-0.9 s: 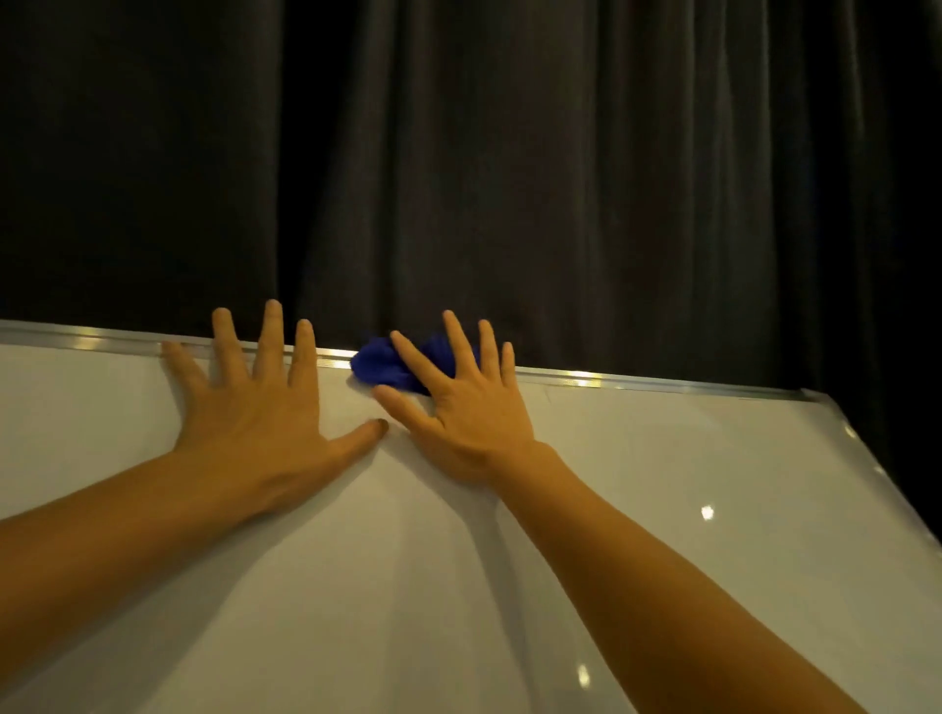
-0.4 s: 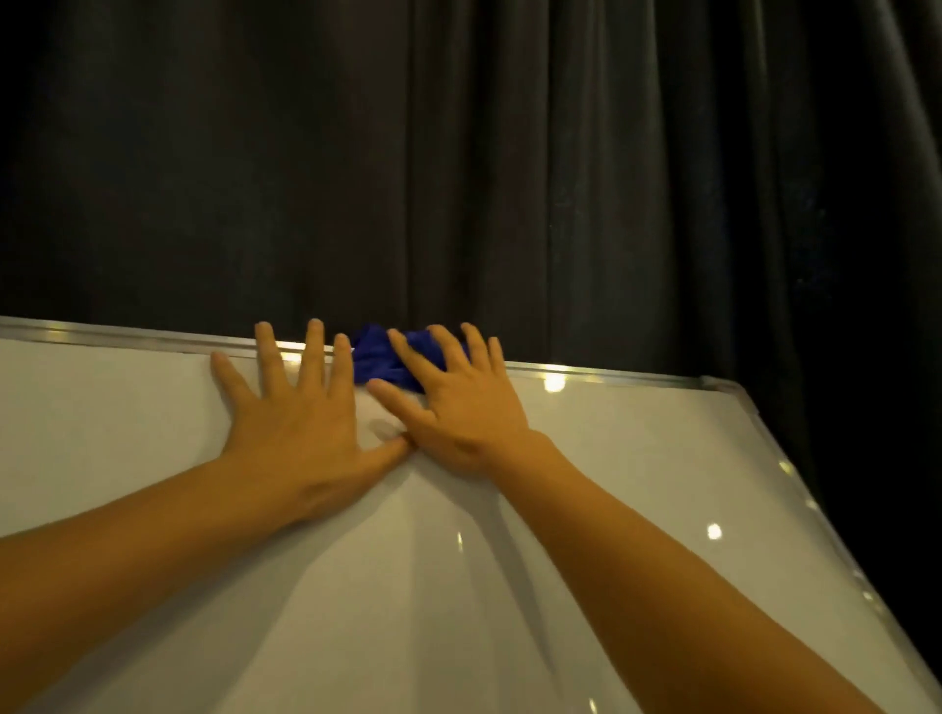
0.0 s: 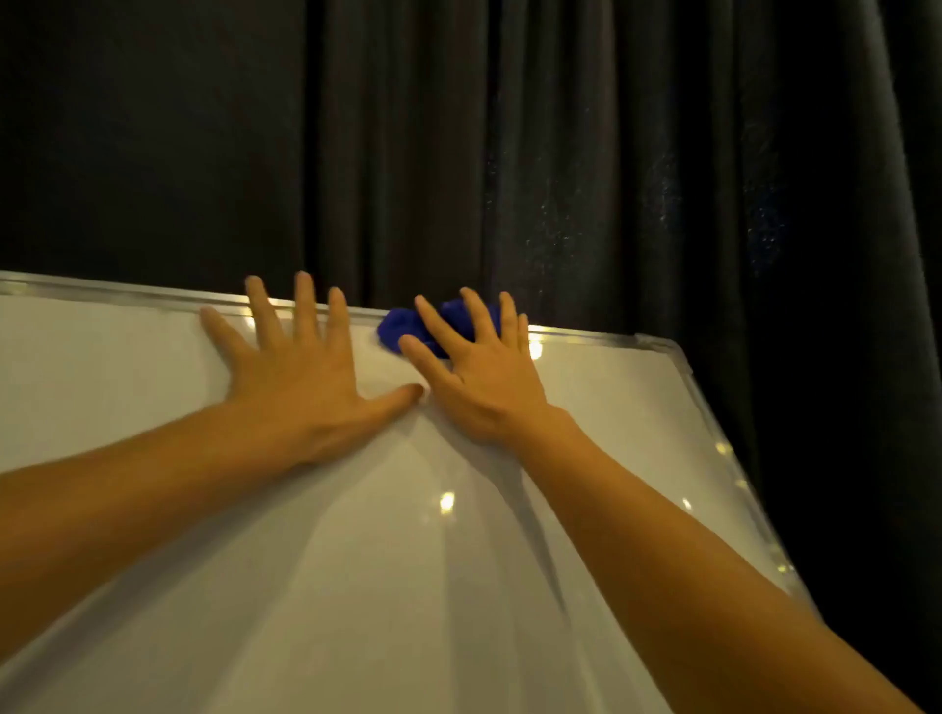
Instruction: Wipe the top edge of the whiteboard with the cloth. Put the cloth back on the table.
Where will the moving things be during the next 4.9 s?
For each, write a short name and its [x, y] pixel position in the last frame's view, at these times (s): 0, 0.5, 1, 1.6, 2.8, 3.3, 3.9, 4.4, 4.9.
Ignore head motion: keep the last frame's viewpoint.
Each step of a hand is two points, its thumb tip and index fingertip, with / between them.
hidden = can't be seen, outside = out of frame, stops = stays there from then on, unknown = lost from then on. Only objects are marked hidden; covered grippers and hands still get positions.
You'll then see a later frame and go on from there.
blue cloth: [439, 328] [542, 341] [625, 311] [673, 360] hidden hidden hidden hidden hidden
left hand: [421, 382]/[338, 284] [537, 404]/[457, 306] [599, 432]/[515, 332] [595, 433]/[511, 332] unknown
right hand: [409, 348]/[421, 297] [521, 368]/[525, 320] [633, 324]/[630, 324] [697, 396]/[690, 369] outside unknown

